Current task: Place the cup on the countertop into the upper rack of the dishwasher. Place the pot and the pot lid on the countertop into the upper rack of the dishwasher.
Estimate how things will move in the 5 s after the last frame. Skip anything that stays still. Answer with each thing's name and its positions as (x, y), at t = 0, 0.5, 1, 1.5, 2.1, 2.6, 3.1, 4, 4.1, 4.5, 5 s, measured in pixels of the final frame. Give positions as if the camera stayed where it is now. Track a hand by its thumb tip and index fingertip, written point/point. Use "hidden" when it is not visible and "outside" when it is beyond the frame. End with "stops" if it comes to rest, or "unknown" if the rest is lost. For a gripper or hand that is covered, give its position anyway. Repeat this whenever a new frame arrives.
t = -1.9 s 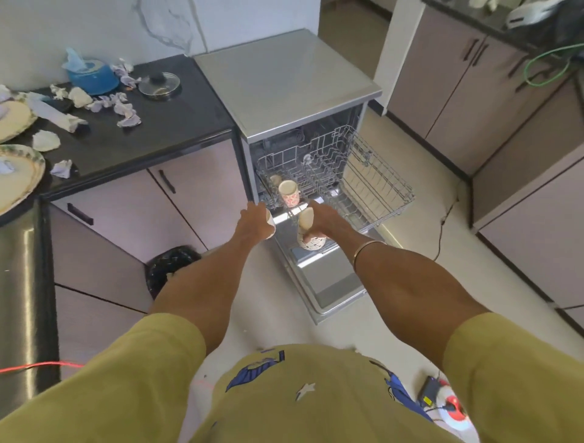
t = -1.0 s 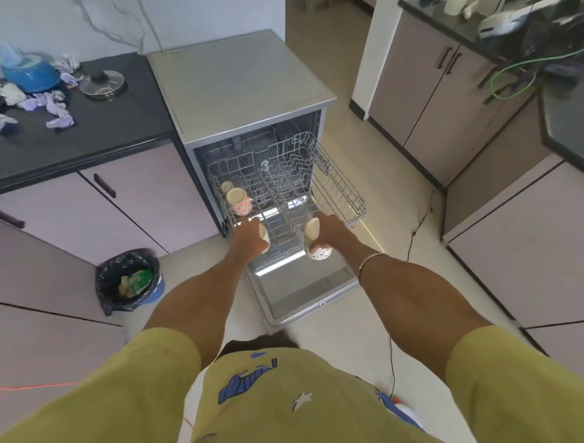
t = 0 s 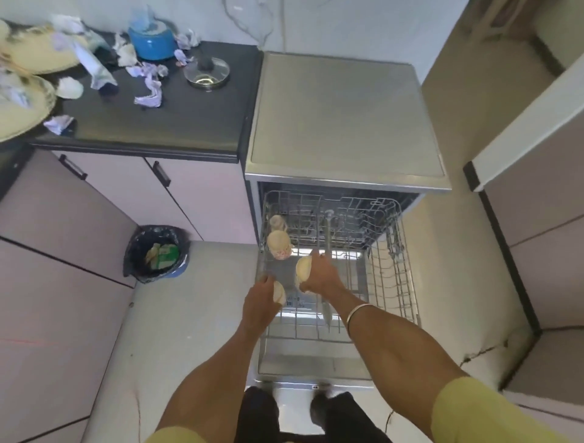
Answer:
white mug with dotted pattern: (305, 272) (280, 262) (274, 266) stops
left hand: (286, 304)/(277, 281) (280, 318)/(282, 293) (277, 317)/(275, 295) (276, 316)/(274, 289) (288, 297)/(281, 284) (297, 297)/(287, 284) (252, 304)/(243, 291) (110, 300)/(107, 286) (105, 289)/(99, 275) (100, 227)/(96, 218) (106, 163)/(106, 153)
right hand: (297, 292)/(311, 258) (279, 277)/(288, 247) (274, 277)/(282, 254) (276, 281)/(282, 259) (321, 271)/(324, 271) (333, 282)/(338, 262) (288, 292)/(298, 273) (163, 296)/(185, 277) (158, 284)/(179, 266) (147, 214)/(166, 203) (155, 157)/(168, 148)

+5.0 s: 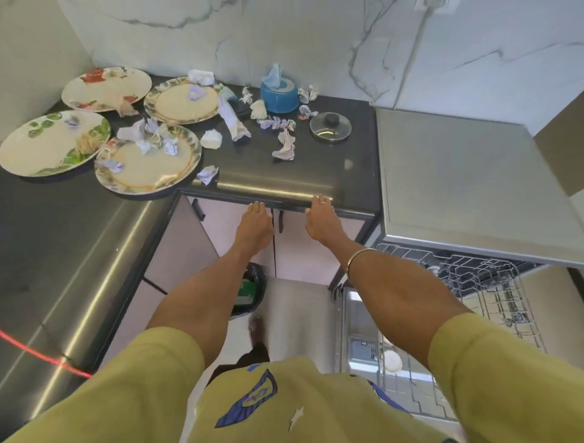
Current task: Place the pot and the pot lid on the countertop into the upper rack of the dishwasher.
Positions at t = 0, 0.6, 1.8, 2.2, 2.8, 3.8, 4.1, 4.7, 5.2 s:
blue pot with black handle: (279, 96) (279, 96) (279, 96) (279, 96) (279, 90) (286, 77) (288, 81) (288, 110) (289, 137)
glass pot lid with black knob: (330, 126) (330, 126) (327, 125) (325, 120) (325, 117) (333, 106) (333, 111) (322, 149) (328, 181)
left hand: (265, 217)/(259, 206) (267, 150)/(264, 148) (255, 115)/(251, 108) (247, 118)/(245, 113) (253, 101)/(248, 101) (257, 90)/(250, 102) (257, 94)/(248, 105) (247, 119)/(240, 130) (246, 152)/(238, 163)
right hand: (310, 215)/(317, 205) (307, 151)/(318, 141) (327, 119)/(332, 113) (323, 114)/(330, 107) (324, 112)/(332, 102) (332, 102)/(340, 93) (332, 108)/(340, 99) (320, 143)/(333, 137) (328, 177)/(342, 167)

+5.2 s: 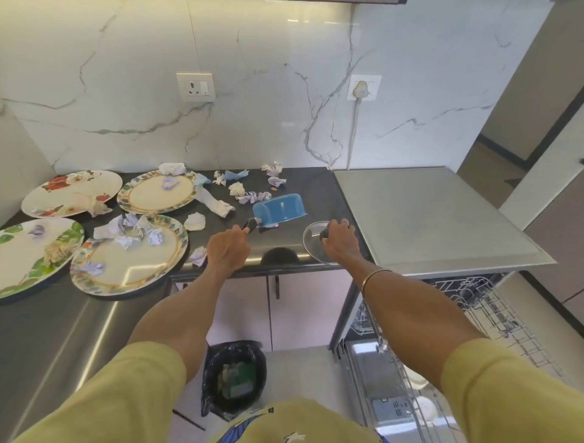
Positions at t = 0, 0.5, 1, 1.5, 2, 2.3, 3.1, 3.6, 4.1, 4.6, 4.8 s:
blue pot with black handle: (279, 209) (310, 273) (333, 339) (402, 438) outside outside (554, 375) (533, 339) (523, 317) (486, 321) (478, 327)
glass pot lid with black knob: (323, 241) (358, 302) (386, 373) outside outside outside outside outside (564, 355) (530, 374) (522, 377)
left hand: (246, 230)/(239, 241) (268, 308)/(262, 319) (283, 387)/(272, 393) outside outside outside (512, 403)/(502, 407) (499, 371)/(493, 375) (503, 360)/(495, 360) (466, 361)/(458, 359) (456, 375)/(448, 365)
right hand: (324, 237)/(332, 226) (361, 303)/(366, 288) (393, 375)/(399, 352) outside outside outside outside outside (572, 353)/(562, 332) (538, 377)/(525, 358) (531, 386)/(518, 365)

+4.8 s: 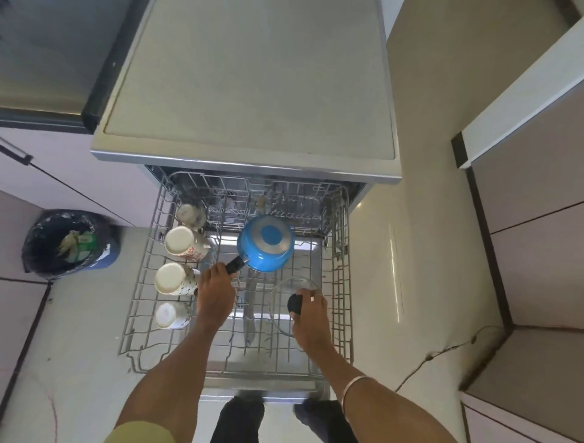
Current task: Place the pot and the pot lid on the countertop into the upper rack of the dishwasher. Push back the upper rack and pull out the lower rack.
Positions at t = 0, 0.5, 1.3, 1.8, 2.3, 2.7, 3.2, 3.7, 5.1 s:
blue pot with black handle: (266, 243) (267, 248) (260, 262) stops
glass pot lid with black knob: (295, 306) (291, 312) (290, 314) (289, 324) stops
upper dishwasher wire rack: (246, 277) (246, 277) (246, 277) (246, 277) (246, 277) (246, 277) (246, 277) (246, 277) (258, 202)
left hand: (223, 288)/(221, 277) (230, 291)/(229, 280) (233, 309)/(231, 290) (220, 346)/(221, 323) (218, 390)/(223, 379) (234, 375)/(228, 350) (240, 348)/(241, 325) (241, 300)/(241, 280) (240, 229)/(231, 217)
right hand: (295, 317)/(297, 293) (289, 326)/(294, 302) (295, 320)/(305, 300) (291, 358)/(297, 335) (290, 404)/(284, 379) (267, 378)/(274, 356) (273, 352)/(274, 331) (275, 304)/(276, 284) (272, 233)/(285, 216)

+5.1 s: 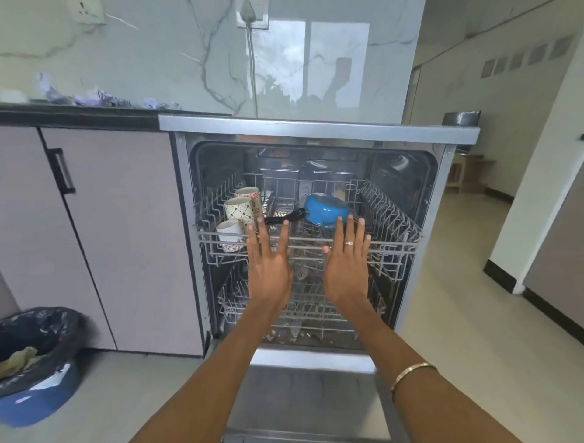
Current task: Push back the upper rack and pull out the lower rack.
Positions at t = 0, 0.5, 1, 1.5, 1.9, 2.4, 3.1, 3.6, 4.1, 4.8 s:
lower dishwasher wire rack: (306, 306) (306, 306) (306, 306) (306, 306) (306, 306) (306, 306) (297, 302) (300, 315) (300, 341) (298, 396)
left hand: (283, 256)/(278, 218) (284, 245)/(286, 208) (265, 239)/(283, 204) (268, 244)/(281, 206) (277, 273)/(281, 234) (289, 301)/(287, 289) (287, 305)/(287, 314) (280, 339)/(282, 350) (271, 407)/(273, 415) outside
right hand: (330, 244)/(345, 219) (316, 239)/(335, 205) (320, 234)/(326, 202) (315, 238)/(326, 202) (328, 263)/(331, 227) (314, 311)/(313, 286) (313, 314)/(315, 310) (319, 350)/(315, 342) (325, 420)/(314, 416) outside

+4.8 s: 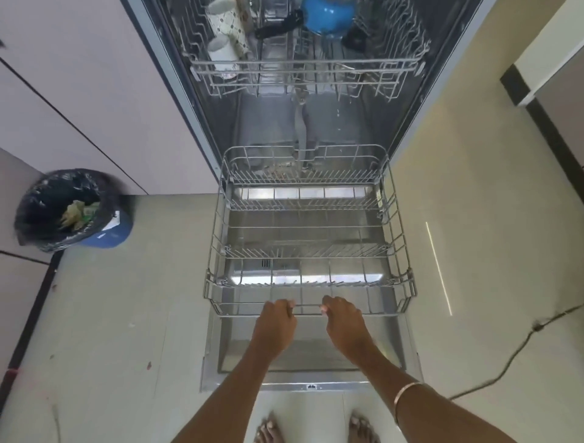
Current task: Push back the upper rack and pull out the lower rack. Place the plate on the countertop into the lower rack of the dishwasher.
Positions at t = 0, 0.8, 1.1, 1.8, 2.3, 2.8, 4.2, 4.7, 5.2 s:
left hand: (289, 311)/(292, 304) (301, 334)/(300, 321) (313, 421)/(308, 383) outside outside outside outside outside outside
right hand: (332, 309)/(324, 309) (344, 346)/(344, 319) (368, 409)/(367, 358) outside outside outside outside outside outside

